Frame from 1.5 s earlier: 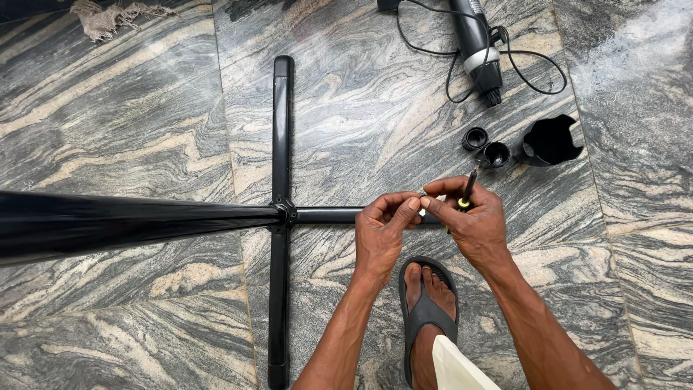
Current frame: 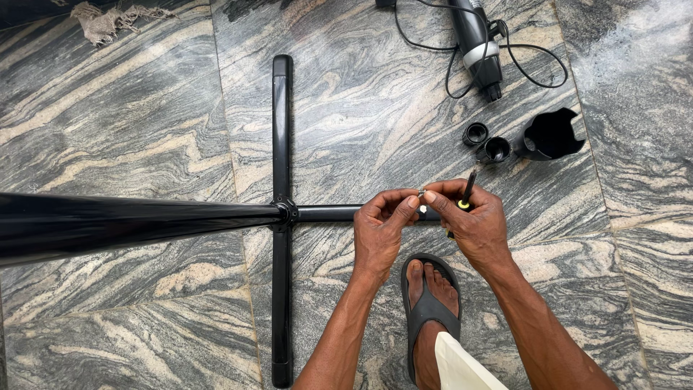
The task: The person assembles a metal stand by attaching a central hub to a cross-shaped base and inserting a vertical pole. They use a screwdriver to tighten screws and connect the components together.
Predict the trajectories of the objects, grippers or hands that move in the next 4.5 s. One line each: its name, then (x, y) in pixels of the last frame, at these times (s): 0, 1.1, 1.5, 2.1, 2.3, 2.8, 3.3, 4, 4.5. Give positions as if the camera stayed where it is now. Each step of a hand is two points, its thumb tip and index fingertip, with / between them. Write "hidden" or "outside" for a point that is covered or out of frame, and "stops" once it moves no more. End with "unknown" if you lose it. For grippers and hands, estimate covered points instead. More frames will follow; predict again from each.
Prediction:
yellow and black screwdriver: (465, 202) (459, 219) (472, 180) (471, 195) (473, 202) (475, 205) (477, 205) (463, 183) (473, 207)
small metal screw with washers: (421, 195) (424, 208) (425, 203) (428, 193) (431, 198) (432, 199) hidden hidden (435, 202)
left hand: (415, 202)/(417, 197) (420, 217)/(419, 212) (413, 220)/(412, 213) (418, 200)/(420, 195) (427, 204)/(427, 198) (428, 206)/(427, 199) (428, 223)/(421, 216) (422, 219)/(418, 216) (432, 209)/(431, 203)
right hand: (432, 198)/(430, 195) (434, 216)/(433, 212) (465, 187)/(467, 184) (442, 192)/(437, 187) (441, 199)/(436, 193) (442, 205)/(442, 195) (449, 205)/(450, 199) (456, 192)/(461, 188) (444, 206)/(439, 199)

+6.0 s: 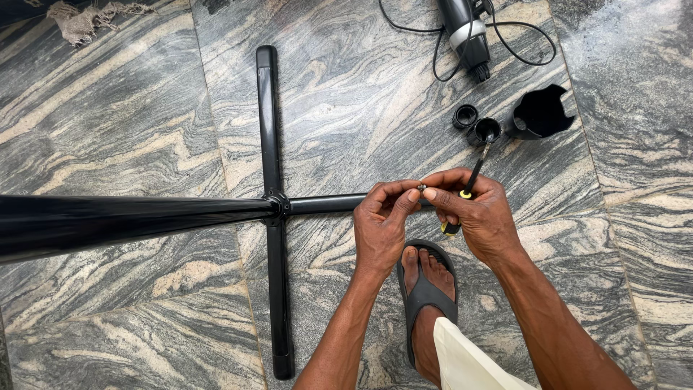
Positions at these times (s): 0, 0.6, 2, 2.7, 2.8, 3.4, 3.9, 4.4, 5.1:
yellow and black screwdriver: (467, 192) (467, 194) (516, 170) (523, 165) (519, 161) (497, 169) (483, 171) (390, 223) (254, 163)
small metal screw with washers: (421, 187) (422, 187) (484, 175) hidden hidden hidden hidden hidden hidden
left hand: (416, 194)/(419, 189) (417, 196)/(418, 188) (390, 213)/(391, 205) (360, 232)/(361, 224) (361, 232)/(362, 225) (384, 222)/(386, 215) (369, 244)/(369, 238) (300, 249)/(300, 242) (255, 229)/(245, 221)
right hand: (430, 195)/(429, 189) (435, 192)/(430, 189) (487, 177)/(487, 176) (506, 172)/(514, 157) (504, 166)/(508, 159) (483, 176)/(483, 172) (472, 173)/(478, 165) (385, 214)/(385, 201) (258, 168)/(250, 154)

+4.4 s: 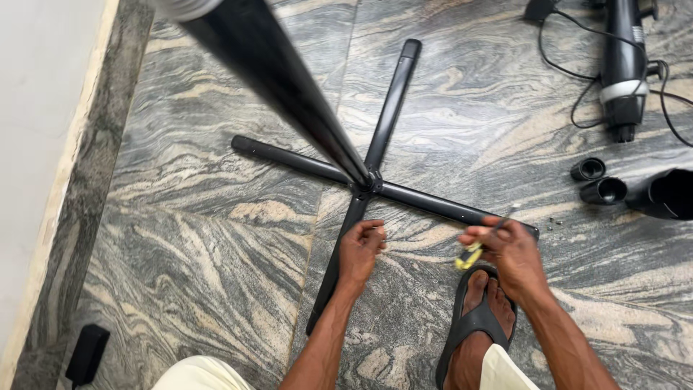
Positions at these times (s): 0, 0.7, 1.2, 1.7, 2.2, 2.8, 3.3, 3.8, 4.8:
yellow and black screwdriver: (482, 243) (398, 131) (348, 140) (345, 141) (330, 149) (329, 146) (332, 152) hidden hidden
black stand pole with white collar: (271, 74) (271, 74) (271, 74) (271, 74) (271, 74) (271, 74) (291, 87) (317, 77) (320, 65)
left hand: (383, 230)/(383, 225) (349, 196)/(341, 185) (361, 189)/(344, 174) (361, 187)/(345, 172) (328, 167)/(327, 160) (335, 155)/(340, 132) (328, 157)/(342, 130) (342, 163)/(351, 148) (324, 167)/(316, 165)
right hand: (483, 231)/(484, 220) (401, 136)/(395, 123) (346, 135)/(354, 125) (344, 139)/(349, 127) (323, 135)/(331, 137) (321, 136)/(329, 133) (268, 152)/(265, 127) (279, 152)/(279, 129) (277, 150)/(283, 130)

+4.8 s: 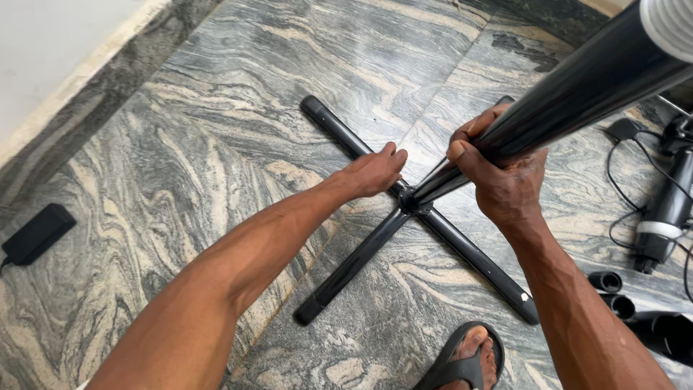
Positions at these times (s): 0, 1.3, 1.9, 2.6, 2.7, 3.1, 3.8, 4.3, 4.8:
black stand pole with white collar: (563, 102) (547, 109) (544, 107) (549, 104) (550, 104) (546, 103) (542, 102) (538, 100) (545, 104)
left hand: (397, 174)/(389, 168) (413, 166)/(426, 156) (426, 163)/(426, 161) (433, 163)/(425, 153) (423, 160)/(428, 152) (417, 163)/(420, 152) (421, 164)/(419, 152) (420, 158)/(425, 151) (431, 163)/(429, 147)
right hand: (453, 146)/(472, 133) (447, 150)/(466, 135) (447, 149)/(467, 135) (448, 146)/(466, 130) (449, 149)/(468, 131) (448, 150)/(466, 130) (442, 148)/(458, 130) (441, 147)/(457, 131) (449, 149)/(464, 134)

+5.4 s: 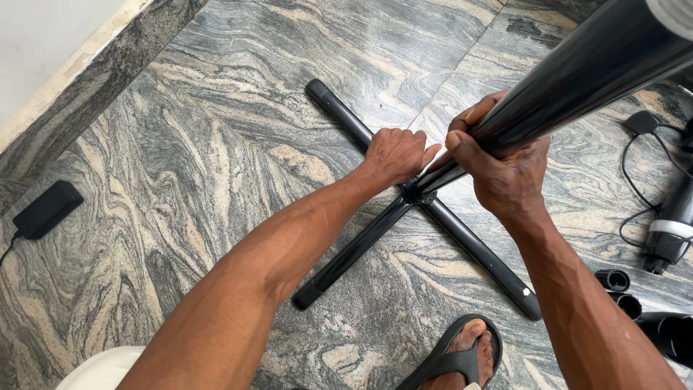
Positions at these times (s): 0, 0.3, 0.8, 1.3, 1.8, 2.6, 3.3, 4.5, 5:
yellow and black screwdriver: hidden hidden hidden hidden (400, 181) (367, 211) stops
black stand pole with white collar: (558, 91) (556, 90) (556, 91) (558, 91) (568, 93) (571, 97) (578, 100) (593, 110) (586, 115)
left hand: (438, 146)/(416, 145) (412, 164)/(408, 146) (438, 153)/(413, 146) (397, 143)/(404, 122) (402, 184)/(402, 173) (402, 178)/(406, 177) (404, 176)/(406, 174) (405, 167)/(405, 172) (397, 180)/(402, 176)
right hand: (449, 138)/(468, 126) (448, 138)/(468, 116) (450, 139)/(468, 119) (449, 139)/(471, 120) (449, 141)/(471, 122) (449, 148)/(471, 126) (456, 150)/(481, 126) (453, 157)/(473, 138) (458, 193)/(477, 155)

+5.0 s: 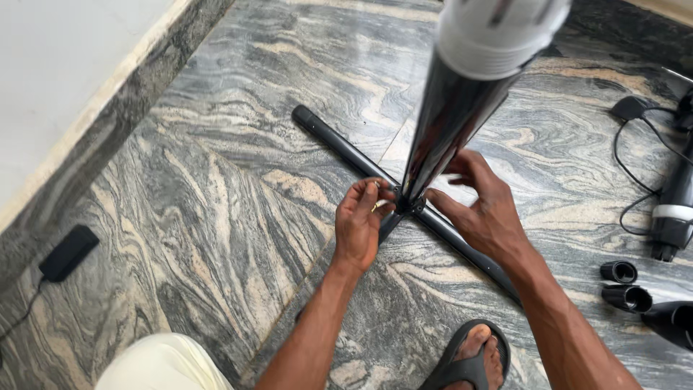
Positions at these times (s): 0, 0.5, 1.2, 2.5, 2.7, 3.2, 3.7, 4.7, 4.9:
black stand pole with white collar: (455, 108) (455, 108) (455, 108) (219, 205) (154, 209) (131, 212) (303, 217) (213, 140) (181, 167)
small metal screw with washers: (376, 185) (459, 253) hidden hidden hidden hidden hidden hidden hidden
left hand: (373, 190)/(379, 187) (453, 256)/(455, 249) (449, 237)/(418, 218) (308, 190)/(286, 178) (295, 200)/(274, 193) (255, 182)/(237, 164) (335, 183)/(314, 153) (289, 175)/(291, 134) (262, 166)/(261, 117)
right hand: (428, 196)/(443, 159) (472, 262)/(467, 250) (527, 280)/(528, 280) (419, 259)/(407, 260) (411, 261)/(399, 265) (471, 248)/(459, 259) (590, 252)/(584, 277) (444, 188)/(439, 196) (445, 198)/(441, 205)

